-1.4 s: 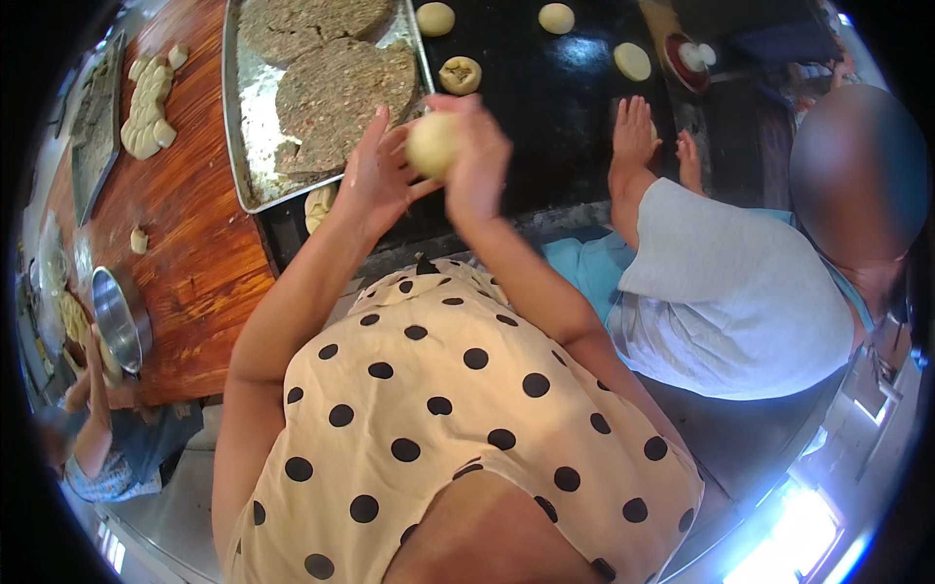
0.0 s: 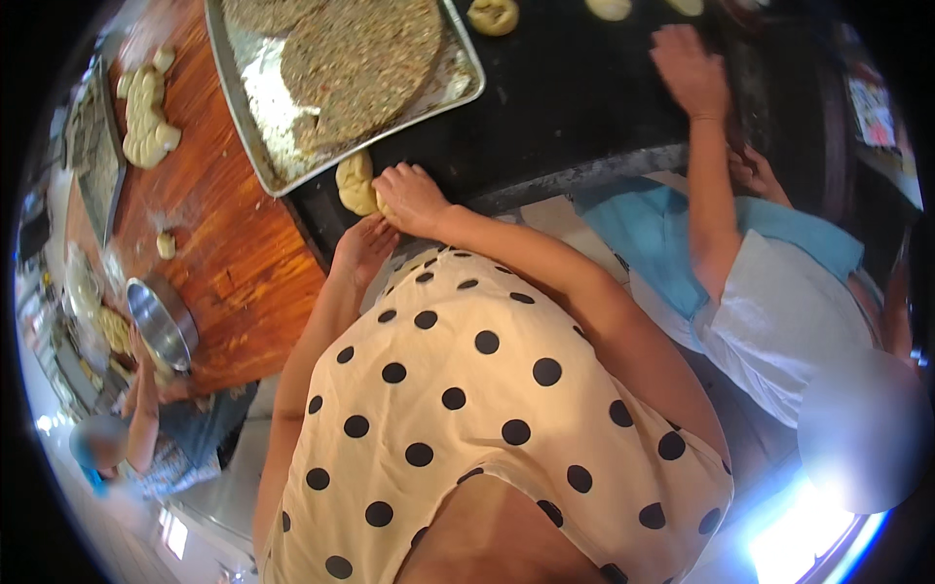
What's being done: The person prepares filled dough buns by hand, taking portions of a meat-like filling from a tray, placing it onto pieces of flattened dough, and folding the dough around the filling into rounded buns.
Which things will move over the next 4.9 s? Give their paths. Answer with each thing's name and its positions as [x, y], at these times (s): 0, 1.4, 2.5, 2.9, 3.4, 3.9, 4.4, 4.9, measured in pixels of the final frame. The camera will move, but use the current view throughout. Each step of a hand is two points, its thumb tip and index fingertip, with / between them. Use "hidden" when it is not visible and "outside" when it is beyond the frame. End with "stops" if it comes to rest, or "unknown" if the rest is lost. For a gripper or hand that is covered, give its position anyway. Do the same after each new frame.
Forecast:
pale dough piece for a bun: [384, 200] [520, 148] [553, 153] [505, 135] [516, 141] [522, 138] [527, 144] [353, 208]
left hand: [372, 216]/[385, 214] [488, 158]/[500, 159] [483, 175]/[492, 173] [460, 174]/[471, 172] [440, 187]/[453, 188] [441, 191]/[454, 194] [439, 171]/[453, 174] [310, 182]/[353, 162]
right hand: [391, 211]/[384, 189] [516, 102]/[540, 75] [490, 118]/[518, 89] [494, 122]/[519, 82] [514, 93]/[543, 62] [508, 80]/[533, 51] [540, 130]/[545, 117] [340, 152]/[339, 126]

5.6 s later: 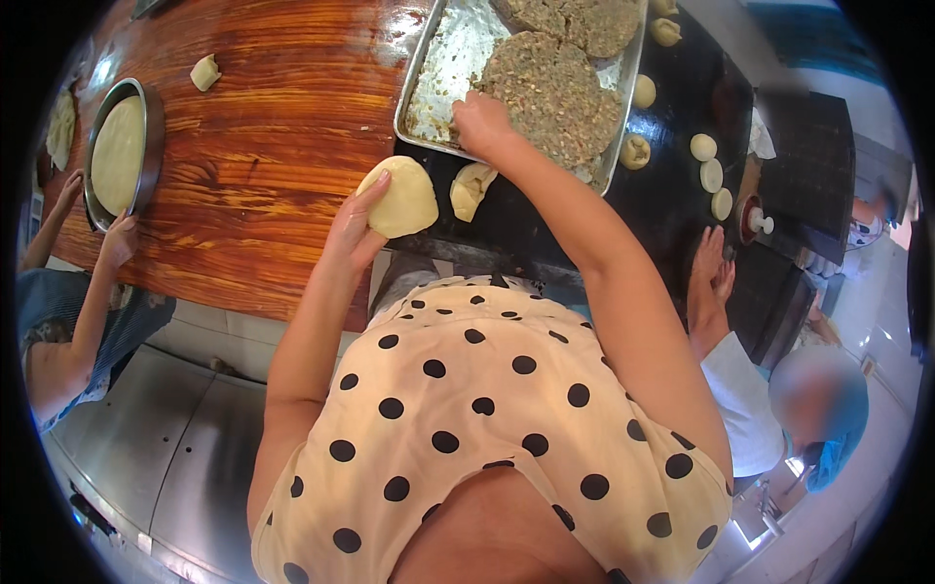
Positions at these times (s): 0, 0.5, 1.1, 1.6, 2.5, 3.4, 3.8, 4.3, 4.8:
pale dough piece for a bun: [399, 197] [481, 123] [594, 153] [581, 127] [551, 110] [574, 126] [592, 125] [577, 121] [567, 125]
portion of meat-like filling: [459, 128] [492, 130] [602, 157] [585, 138] [557, 102] [584, 120] [596, 129] [587, 117] hidden
left hand: [384, 175]/[399, 169] [449, 89]/[492, 95] [602, 132]/[602, 132] [592, 109]/[594, 108] [552, 47]/[559, 78] [584, 85]/[570, 109] [604, 88]/[615, 101] [581, 61]/[594, 88] [584, 63]/[582, 94]
right hand: [465, 130]/[462, 116] [473, 145]/[502, 106] [637, 149]/[617, 124] [620, 127]/[611, 103] [615, 94]/[603, 75] [604, 122]/[593, 111] [634, 110]/[620, 97] [647, 117]/[626, 90] [620, 108]/[598, 95]

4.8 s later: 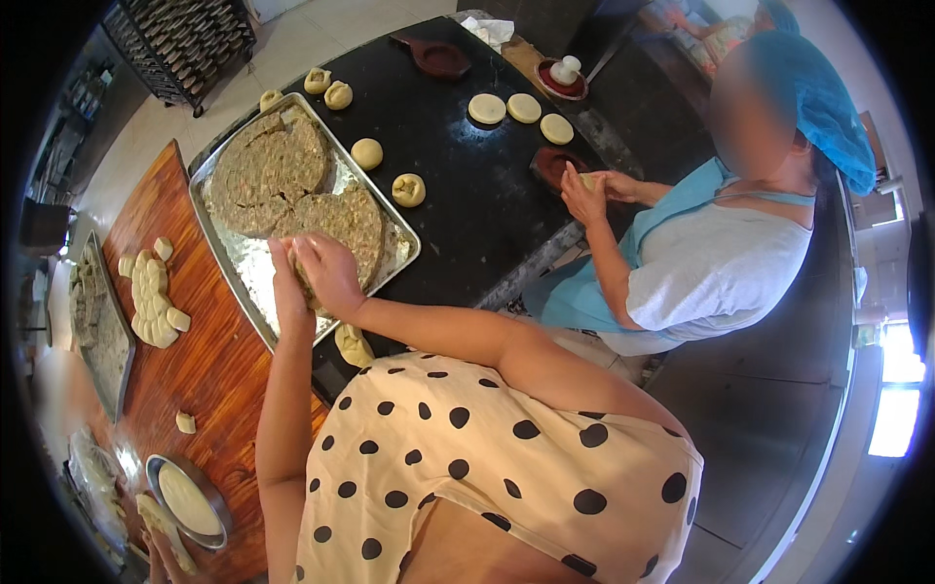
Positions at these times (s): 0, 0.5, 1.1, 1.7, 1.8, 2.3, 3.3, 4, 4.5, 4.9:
pale dough piece for a bun: [305, 277] [316, 278] [330, 278] [324, 277] [337, 282] [349, 275] [390, 228] [369, 228] [377, 253] [397, 270]
portion of meat-like filling: hidden hidden hidden [315, 273] [332, 275] [349, 261] [391, 229] [365, 223] [373, 250] [393, 265]
left hand: [268, 245]/[304, 242] [280, 261]/[294, 245] [301, 239]/[325, 242] [289, 252]/[318, 248] [300, 246]/[330, 247] [318, 253]/[348, 244] [362, 211]/[374, 205] [369, 213]/[363, 205] [377, 250]/[377, 238] [408, 263]/[398, 238]
right hand: [297, 242]/[292, 246] [293, 257]/[286, 247] [323, 240]/[310, 245] [333, 234]/[315, 241] [335, 230]/[315, 252] [348, 248]/[342, 248] [396, 198]/[369, 203] [372, 213]/[362, 190] [371, 295]/[376, 200] [382, 301]/[382, 237]

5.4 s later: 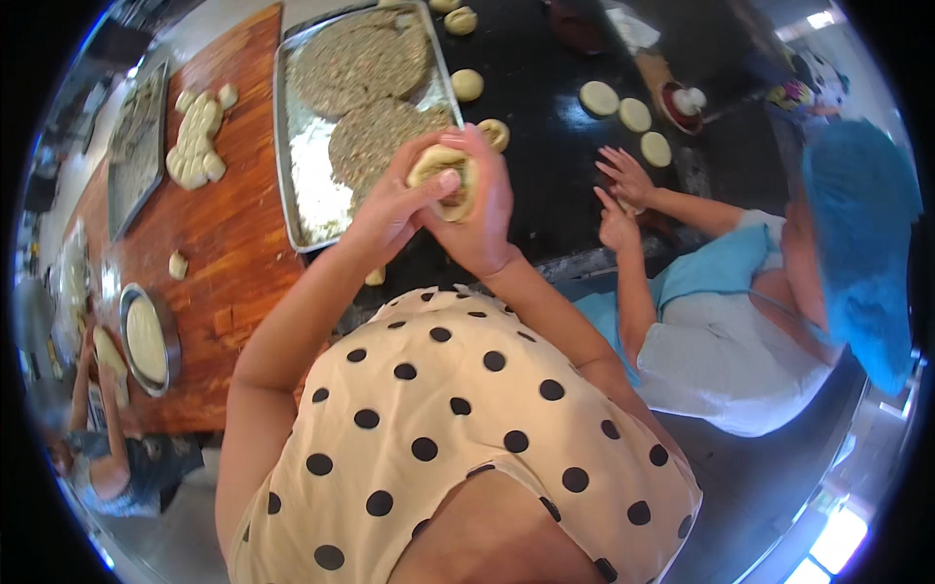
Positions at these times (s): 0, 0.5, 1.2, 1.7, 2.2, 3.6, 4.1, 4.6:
pale dough piece for a bun: [444, 182] [427, 189] [450, 196] [465, 203] [467, 174] [484, 207] [489, 177] [475, 178]
portion of meat-like filling: [449, 182] [432, 185] [456, 198] [465, 188] [475, 177] hidden hidden hidden
left hand: [448, 168]/[450, 141] [422, 164]/[437, 161] [456, 183]/[466, 166] [451, 164]/[456, 156] [384, 110]/[446, 115] [482, 109]/[551, 126] [484, 92]/[548, 111] [458, 137]/[481, 140]
right hand: [410, 206]/[447, 134] [408, 222]/[436, 147] [431, 222]/[451, 155] [455, 182]/[455, 160] [431, 198]/[455, 160] [471, 199]/[479, 172] [537, 149]/[513, 152] [496, 166]/[514, 107]

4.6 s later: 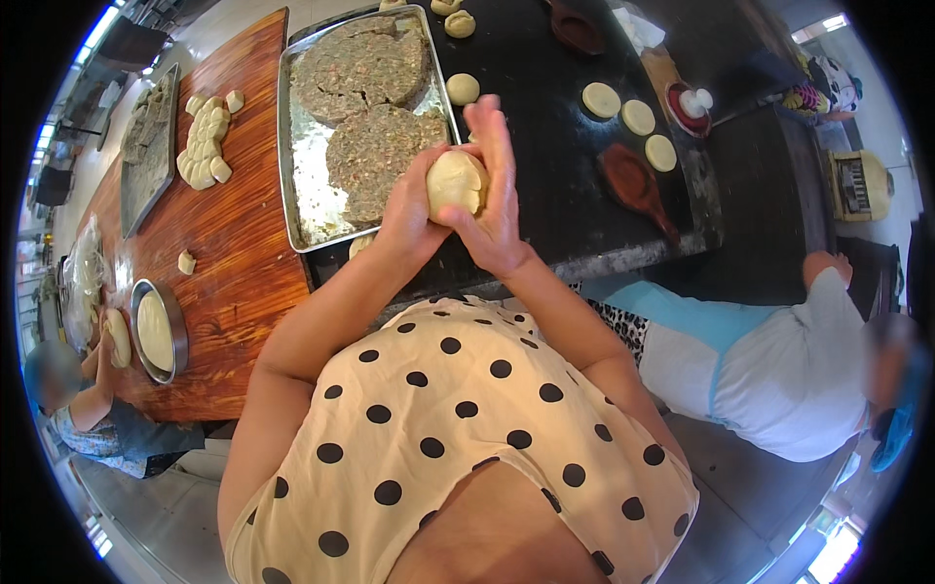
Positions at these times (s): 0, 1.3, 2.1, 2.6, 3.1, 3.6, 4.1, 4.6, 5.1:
pale dough piece for a bun: [456, 185] [452, 240] [568, 124] stops
pale dough piece for a bun: [359, 247] [359, 247] [366, 265] [441, 273] [518, 244] [515, 245] [511, 245] [526, 243] [504, 239]
left hand: [435, 145]/[462, 147] [440, 188]/[458, 194] [385, 278]/[345, 261] [446, 265]/[437, 262] [507, 254]/[502, 243] [497, 265]/[501, 244] [457, 268]/[467, 256] [451, 268]/[460, 267] [452, 261]/[459, 264]
right hand: [462, 176]/[482, 115] [453, 213]/[446, 210] [543, 175]/[542, 164] [456, 257]/[451, 257] [531, 243]/[541, 245] [505, 215]/[533, 195] [512, 199]/[538, 184] [470, 221]/[487, 193] [502, 224]/[520, 194]

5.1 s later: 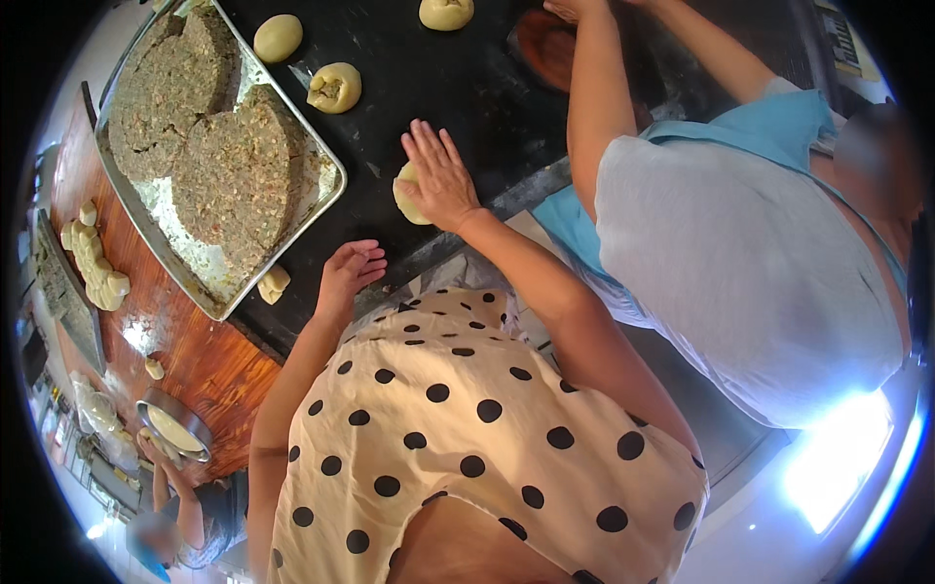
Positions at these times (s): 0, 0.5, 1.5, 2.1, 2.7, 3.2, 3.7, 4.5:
pale dough piece for a bun: [413, 194] [427, 189] [427, 189] [414, 199] [515, 203] [529, 190] [547, 176] [452, 181]
left hand: [364, 251]/[375, 244] [380, 223]/[387, 216] [378, 227]/[385, 221] [377, 229]/[386, 225] [383, 232]/[393, 228] [372, 250]/[383, 243] [370, 255]/[380, 249] [380, 242]/[389, 234]
right hand: [402, 180]/[410, 133] [534, 175]/[543, 164] [466, 179]/[475, 165] [417, 209]/[429, 193] [533, 201]/[534, 187] [549, 181]/[563, 169] [552, 170]/[572, 174] [464, 222]/[449, 207]

